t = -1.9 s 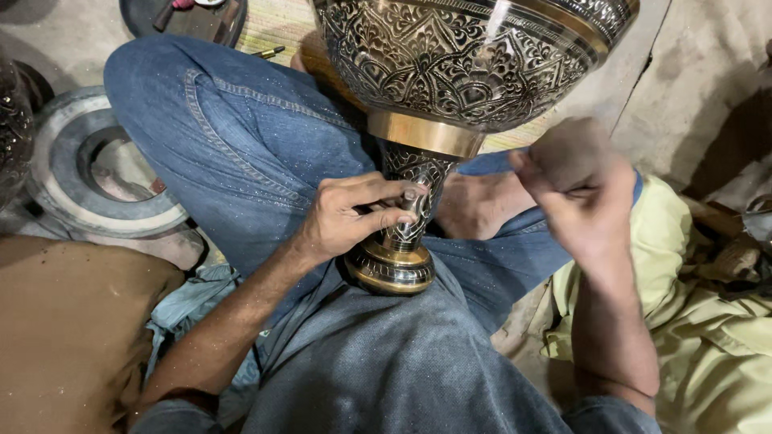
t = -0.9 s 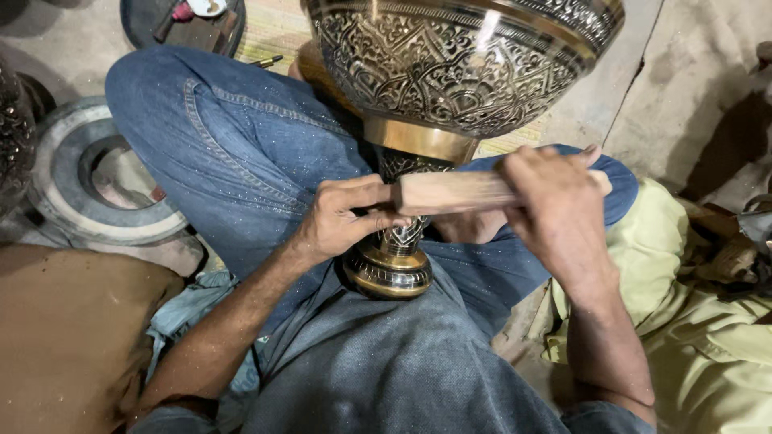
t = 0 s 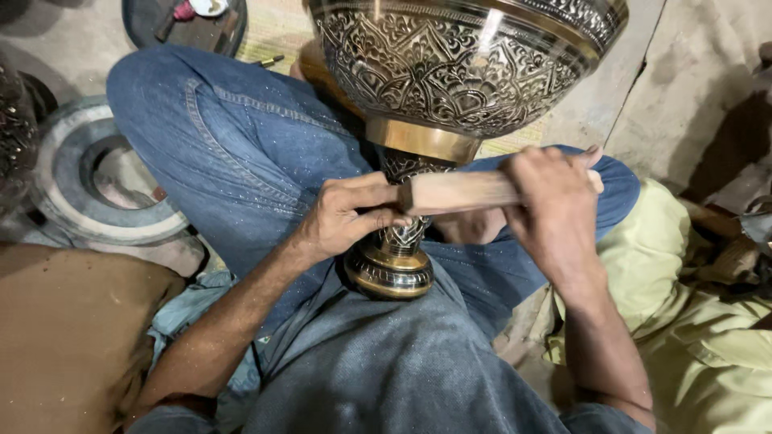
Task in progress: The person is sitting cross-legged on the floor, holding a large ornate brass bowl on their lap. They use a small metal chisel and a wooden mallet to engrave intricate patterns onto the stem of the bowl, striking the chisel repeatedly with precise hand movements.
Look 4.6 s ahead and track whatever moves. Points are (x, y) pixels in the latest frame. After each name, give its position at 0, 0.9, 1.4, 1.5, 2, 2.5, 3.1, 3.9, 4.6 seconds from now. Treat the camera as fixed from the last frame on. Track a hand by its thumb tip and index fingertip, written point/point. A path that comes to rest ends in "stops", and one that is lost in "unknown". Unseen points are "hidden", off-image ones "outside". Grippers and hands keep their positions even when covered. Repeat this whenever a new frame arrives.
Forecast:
small metal chisel: (393, 206) (391, 206) (406, 203) (390, 205) (374, 195) (378, 196) (371, 205) (385, 189) (377, 193)
wooden stick mallet: (497, 188) (497, 194) (522, 177) (490, 192) (497, 190) (510, 176) (504, 188) (528, 146) (501, 154)
left hand: (401, 217)/(414, 190) (395, 216)/(411, 190) (397, 219)/(410, 190) (397, 219)/(409, 188) (381, 200)/(388, 178) (393, 207)/(393, 176) (392, 218)/(393, 195) (403, 202)/(389, 181) (396, 197)/(385, 178)
right hand: (502, 200)/(505, 165) (502, 203)/(505, 167) (504, 203)/(514, 164) (505, 203)/(511, 166) (506, 203)/(514, 170) (508, 197)/(514, 148) (506, 191)/(511, 165) (525, 144)/(532, 121) (505, 175)/(525, 145)

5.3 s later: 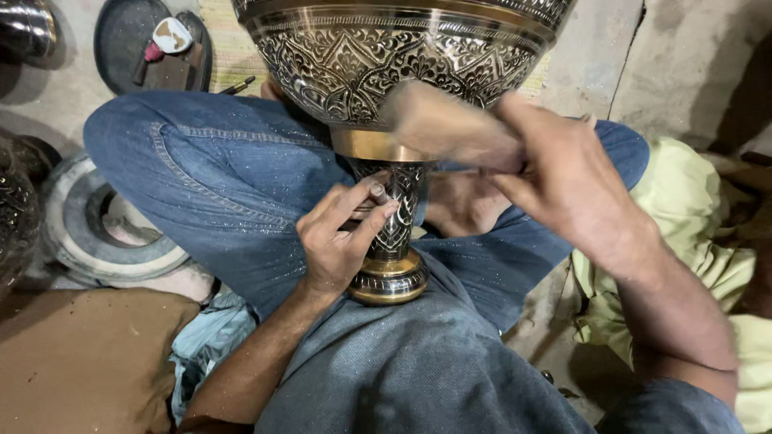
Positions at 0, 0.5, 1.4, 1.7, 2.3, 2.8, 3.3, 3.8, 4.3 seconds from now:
small metal chisel: (374, 197) (365, 213) (364, 218) (374, 208) (362, 222) (414, 203) (412, 201) (397, 207) hidden
wooden stick mallet: (480, 136) (494, 162) (488, 168) (480, 163) (485, 179) (477, 175) (541, 164) (472, 191) (472, 199)
left hand: (387, 209)/(375, 181) (388, 210)/(378, 184) (395, 214)/(383, 194) (392, 216)/(383, 192) (391, 221)/(382, 194) (412, 224)/(407, 197) (410, 224)/(412, 193) (402, 223)/(410, 189) (403, 222)/(410, 193)
right hand: (487, 164)/(491, 132) (486, 166)/(490, 135) (493, 173)/(488, 143) (484, 169)/(489, 150) (490, 194)/(492, 150) (486, 205)/(492, 156) (483, 194)/(499, 176) (475, 208)/(491, 168) (472, 212)/(487, 175)

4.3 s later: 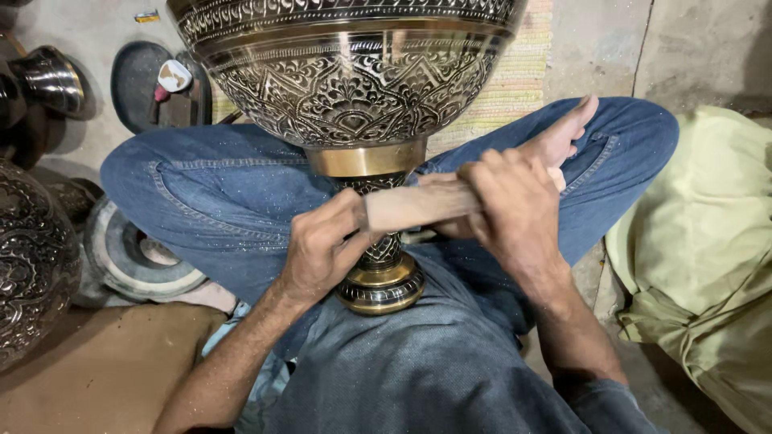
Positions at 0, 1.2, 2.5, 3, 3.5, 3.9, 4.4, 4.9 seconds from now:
small metal chisel: hidden (396, 209) (403, 210) (353, 193) (298, 174) (325, 184) (356, 204) (356, 209)
wooden stick mallet: (461, 198) (511, 165) (514, 170) (448, 201) (500, 158) (475, 162) (453, 157) (494, 118)
left hand: (387, 229)/(389, 201) (387, 230)/(393, 198) (388, 231)/(396, 202) (389, 233)/(397, 205) (316, 182)/(293, 154) (348, 192)/(323, 163) (371, 204)/(352, 186) (377, 200)/(357, 185)
right hand: (465, 210)/(470, 172) (447, 195)/(466, 169) (451, 204)/(458, 167) (458, 202)/(451, 176) (498, 184)/(507, 153) (488, 191)/(492, 151) (474, 176)/(467, 132) (476, 123)/(461, 94)

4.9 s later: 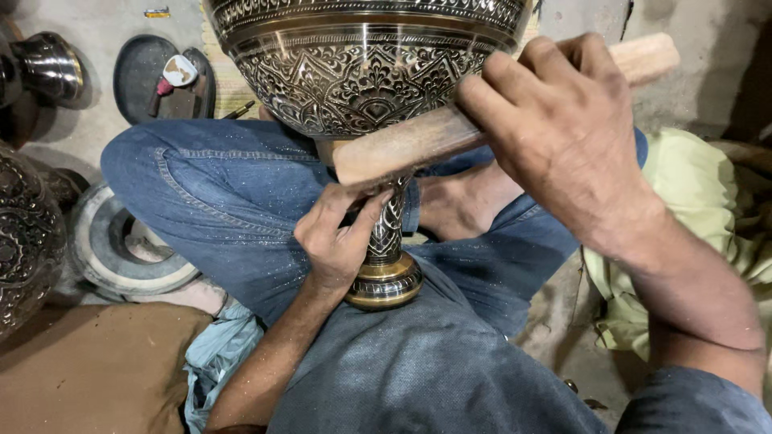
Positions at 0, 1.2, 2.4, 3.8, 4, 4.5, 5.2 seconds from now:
wooden stick mallet: (502, 111) (507, 131) (463, 139) (473, 146) (460, 142) (481, 147) (479, 151)
right hand: (484, 116)/(474, 86) (486, 134)/(488, 110) (479, 154)/(476, 125) (478, 161)/(477, 120) (468, 158)/(479, 120) (483, 158)/(481, 126) (482, 166)/(482, 128)

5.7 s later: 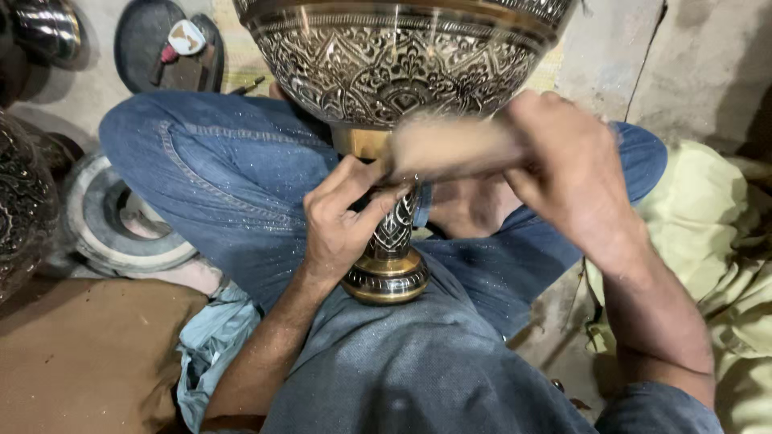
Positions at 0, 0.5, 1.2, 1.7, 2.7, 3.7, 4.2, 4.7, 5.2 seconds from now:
small metal chisel: (378, 187) (398, 174) (375, 175) (384, 183) (411, 169) (392, 188) (412, 180) (423, 177) (424, 179)
wooden stick mallet: (485, 145) (509, 112) (488, 146) (480, 161) (526, 135) (480, 164) (498, 164) (556, 137) (503, 159)
left hand: (396, 193)/(390, 164) (403, 196)/(390, 168) (396, 189)/(390, 156) (406, 195)/(400, 168) (409, 197)/(408, 156) (411, 198)/(411, 163) (410, 195)/(419, 156) (410, 200)/(422, 159) (410, 203)/(425, 162)
right hand: (501, 165)/(508, 138) (499, 169)/(513, 129) (503, 178)/(509, 131) (487, 179)/(490, 141) (495, 171)/(506, 131) (498, 184)/(503, 142) (495, 164)/(505, 143) (499, 175)/(504, 140) (493, 152)/(507, 144)

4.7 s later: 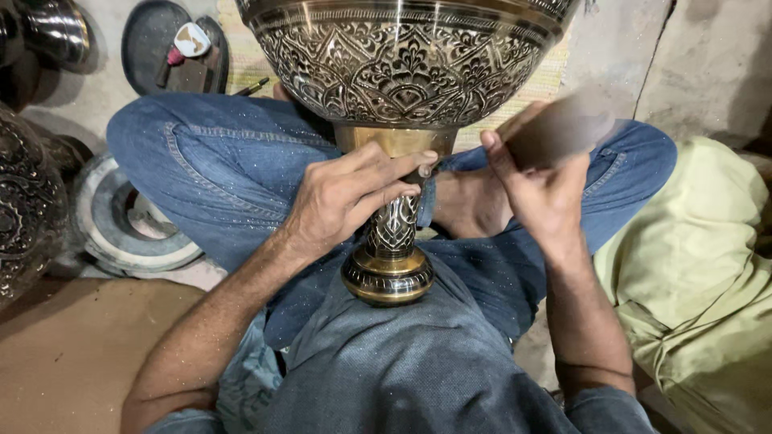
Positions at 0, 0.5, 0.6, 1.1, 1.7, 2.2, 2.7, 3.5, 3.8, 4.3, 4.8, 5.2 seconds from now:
ornate engraved brass bowl with stem: (403, 84) (403, 84) (403, 84) (403, 84) (403, 84) (394, 77) (405, 66) (453, 112) stops
small metal chisel: (420, 174) (421, 176) (406, 187) (424, 180) (409, 188) outside (285, 71) (424, 166) (398, 174) (422, 169) (429, 162) (409, 173)
wooden stick mallet: (555, 133) (501, 156) (497, 161) (555, 145) (497, 173) (583, 33) (561, 57) (541, 153) (545, 154) (565, 164) (557, 160) (566, 160)
left hand: (406, 197)/(418, 155) (407, 200)/(421, 159) (406, 198)/(421, 157) (408, 202)/(426, 160) (405, 197)/(426, 154) outside outside (425, 172)/(427, 155) (419, 167)/(424, 154) (428, 173)/(430, 153) (430, 170)/(436, 148) (422, 167)/(433, 145)
right hand: (498, 171)/(502, 137) (491, 148)/(504, 141) (494, 151)/(504, 134) (493, 150)/(510, 132) (490, 166)/(504, 139) (527, 57)/(589, 3) (565, 31)/(564, 2) (541, 166)/(553, 119) (536, 167)/(548, 111) (551, 160)/(572, 137) (549, 161)/(574, 135) (547, 152)/(569, 138)

